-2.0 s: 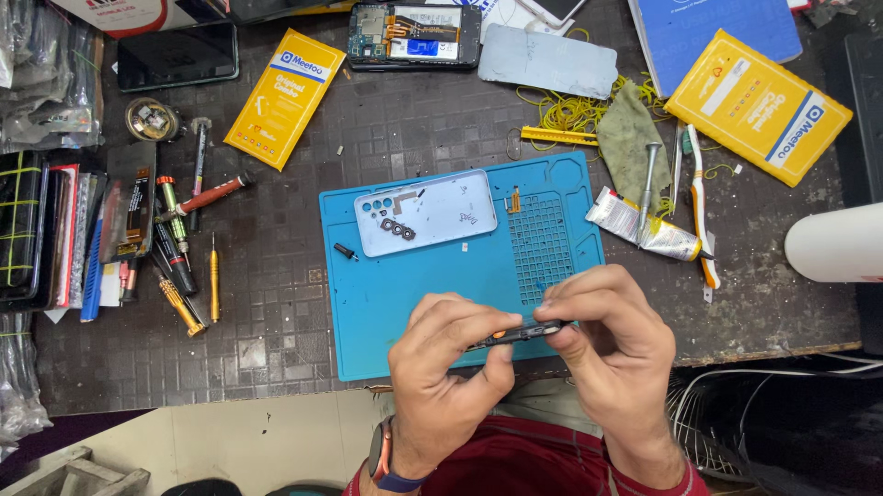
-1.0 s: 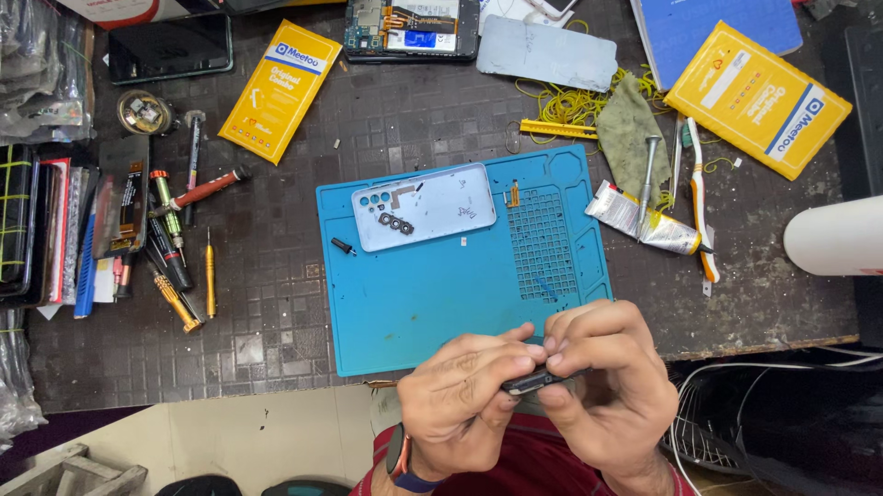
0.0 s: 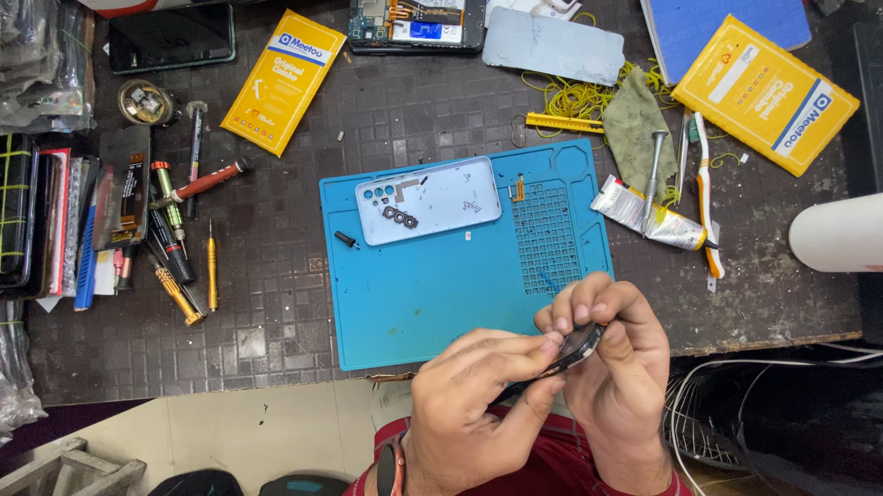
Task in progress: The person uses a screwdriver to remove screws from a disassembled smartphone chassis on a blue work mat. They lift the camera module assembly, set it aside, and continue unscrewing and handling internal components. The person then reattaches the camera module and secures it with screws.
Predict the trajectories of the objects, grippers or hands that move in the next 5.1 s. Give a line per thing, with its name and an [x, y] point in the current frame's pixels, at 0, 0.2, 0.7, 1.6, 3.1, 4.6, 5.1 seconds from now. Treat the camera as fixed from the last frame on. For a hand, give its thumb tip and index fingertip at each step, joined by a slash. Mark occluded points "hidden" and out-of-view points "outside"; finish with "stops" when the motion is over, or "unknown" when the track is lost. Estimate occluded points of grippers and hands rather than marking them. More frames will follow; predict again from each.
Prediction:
black smartphone chassis: [552, 364] [550, 363] [537, 339] [544, 371] [527, 368] [503, 332] [483, 303]
left hand: [558, 379]/[548, 351] [564, 383]/[556, 342] [540, 355]/[541, 308] [510, 324]/[519, 328] [501, 323]/[522, 309] [490, 328]/[509, 292] [484, 293]/[496, 266]
right hand: [618, 331]/[597, 327] [620, 320]/[598, 314] [600, 297]/[585, 282] [568, 335]/[570, 290] [591, 369]/[579, 294] [554, 351]/[573, 319] [532, 319]/[544, 286]

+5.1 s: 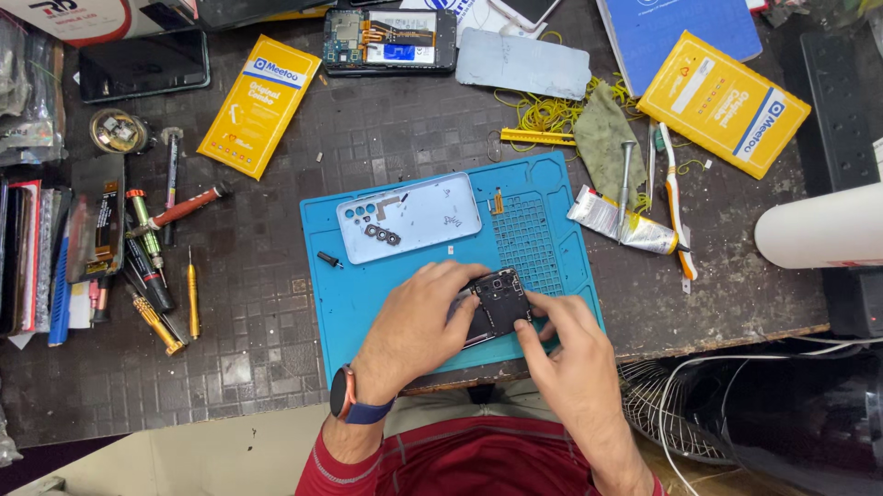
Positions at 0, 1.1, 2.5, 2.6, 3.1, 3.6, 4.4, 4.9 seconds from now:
black smartphone chassis: [472, 314] [465, 303] [455, 302] [455, 302] [455, 302] [457, 296] [462, 300] [465, 302]
silver precision screwdriver: [625, 189] [635, 169] [455, 218] [453, 217] [531, 205] [582, 260] stops
left hand: [473, 303]/[482, 276] [473, 302]/[477, 265] [472, 300]/[469, 273] [472, 300]/[469, 274] [472, 298]/[476, 269] [506, 314]/[488, 263] [525, 313]/[504, 259] [516, 334]/[497, 253]
right hand: [520, 327]/[531, 293] [640, 173]/[651, 170] [460, 221]/[466, 213] [460, 221]/[467, 215] [545, 206]/[568, 186] [570, 271]/[632, 226] [571, 272]/[632, 233] [567, 273]/[630, 234]

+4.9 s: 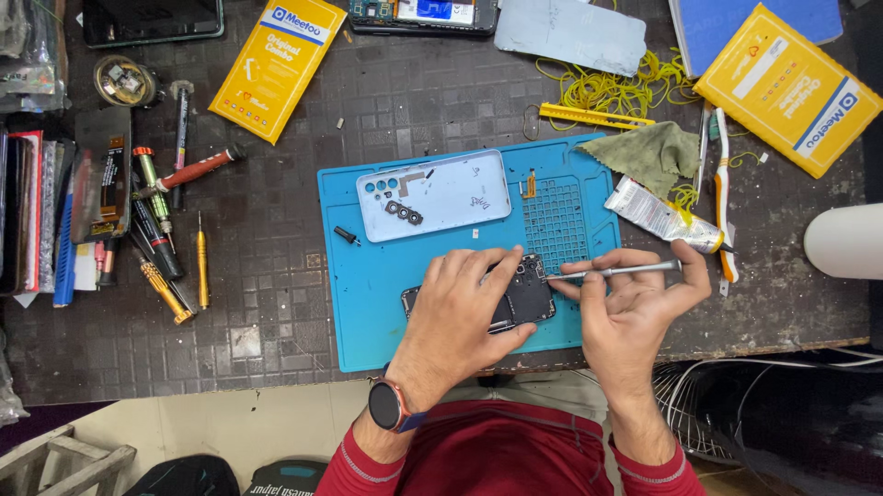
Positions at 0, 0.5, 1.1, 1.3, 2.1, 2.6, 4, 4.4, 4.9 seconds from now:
black smartphone chassis: [479, 299] [453, 306] stops
silver precision screwdriver: [615, 271] [576, 291] [587, 285] [588, 286] [577, 319] [546, 308] [530, 297] stops
left hand: [529, 334]/[516, 249] [496, 342]/[500, 261] stops
right hand: [588, 273]/[664, 238] [553, 296]/[620, 258] [566, 287]/[628, 252] [566, 288]/[629, 253] [549, 306]/[602, 309] [536, 308]/[546, 291] [530, 308]/[533, 274] [529, 309]/[533, 280] [517, 305]/[533, 275]

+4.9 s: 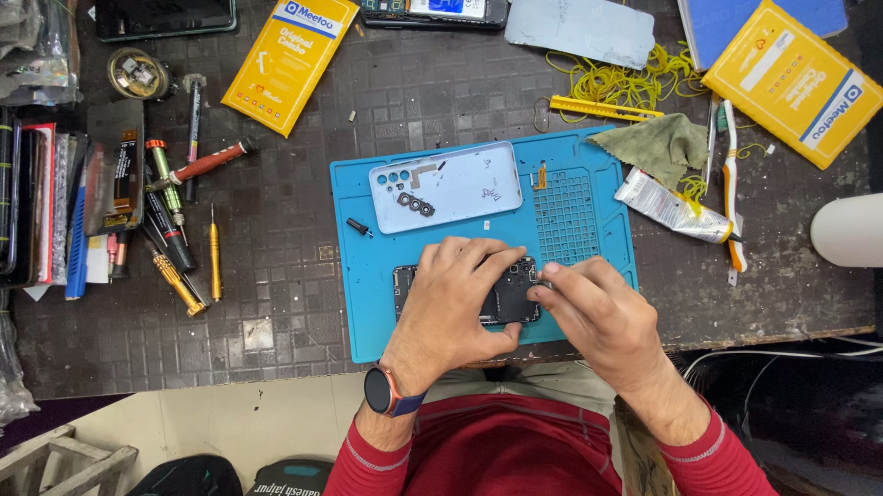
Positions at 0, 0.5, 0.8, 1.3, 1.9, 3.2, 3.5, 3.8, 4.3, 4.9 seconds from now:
silver precision screwdriver: [549, 282] [578, 272] [549, 204] [500, 175] [608, 217] [581, 256] [584, 259] [591, 260] [583, 267] [584, 268]
left hand: [512, 329]/[520, 254] [514, 330]/[518, 251] [513, 330]/[514, 256] [515, 326]/[505, 258] [515, 327]/[517, 249] [518, 277]/[508, 268] [513, 285]/[502, 275] [505, 283]/[501, 269] [505, 279]/[507, 268] [509, 282]/[509, 267]
right hand: [535, 292]/[554, 260] [559, 283]/[606, 234] [530, 209]/[575, 198] [492, 178]/[524, 170] [582, 220]/[644, 190] [562, 260]/[613, 228] [567, 261]/[621, 229] [573, 262]/[631, 234] [560, 270]/[624, 246] [564, 270]/[628, 250]

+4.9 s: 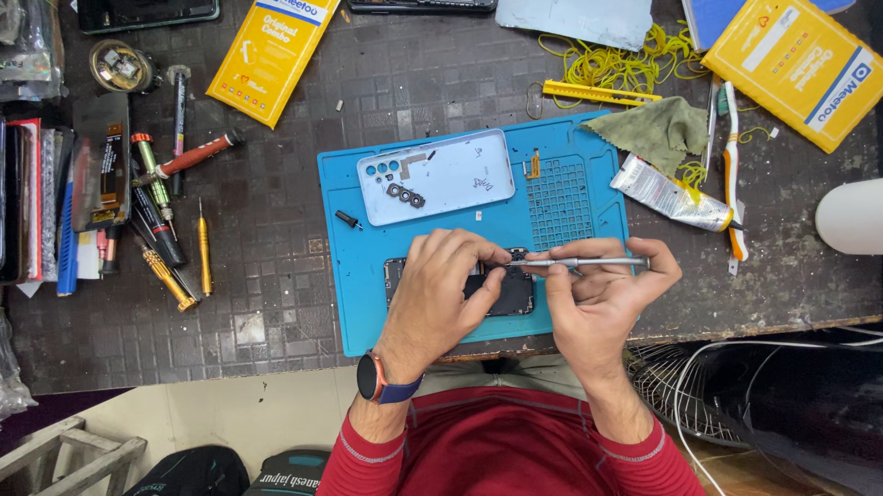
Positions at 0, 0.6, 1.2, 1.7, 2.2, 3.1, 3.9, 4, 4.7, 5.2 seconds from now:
silver precision screwdriver: [577, 262] [577, 256] [593, 274] [585, 272] [585, 274] [574, 251] [544, 243] stops
left hand: [499, 277]/[499, 261] [515, 288]/[499, 267] [506, 276]/[500, 264] [508, 277]/[500, 266] [509, 281]/[500, 266] [514, 292]/[504, 253] stops
right hand: [556, 264]/[621, 244] [558, 260]/[616, 227] [565, 272]/[632, 260] [556, 273]/[623, 256] [555, 272]/[628, 252] [550, 254]/[613, 237] [529, 254]/[559, 228] [538, 258]/[562, 223] [536, 261]/[563, 232] [534, 253]/[567, 219]

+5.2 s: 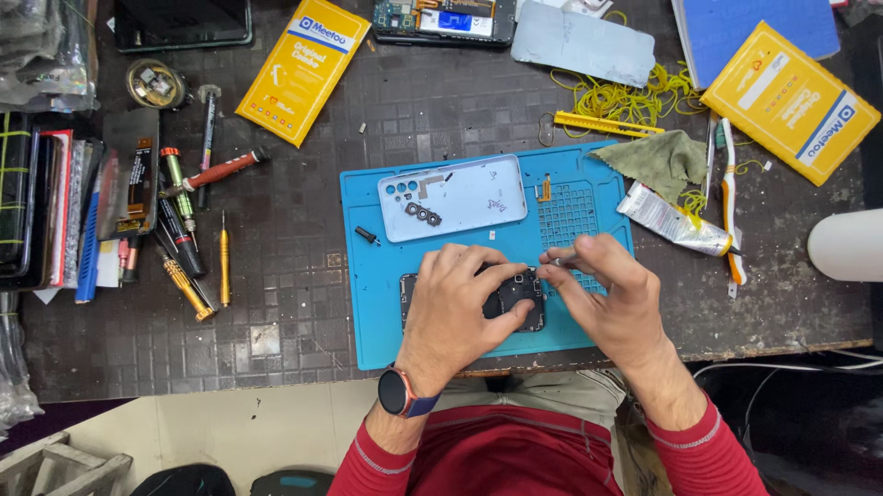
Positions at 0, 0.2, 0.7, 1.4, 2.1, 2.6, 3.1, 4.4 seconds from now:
silver precision screwdriver: [560, 260] [563, 259] [557, 265] [562, 262] [507, 186] [478, 179] [604, 255] [607, 301]
right hand: [548, 268]/[584, 236] [549, 279]/[587, 249] [538, 277]/[573, 249] [546, 270]/[587, 247] [493, 202]/[536, 161] [469, 189]/[494, 156] [573, 270]/[660, 215] [581, 312]/[655, 263]

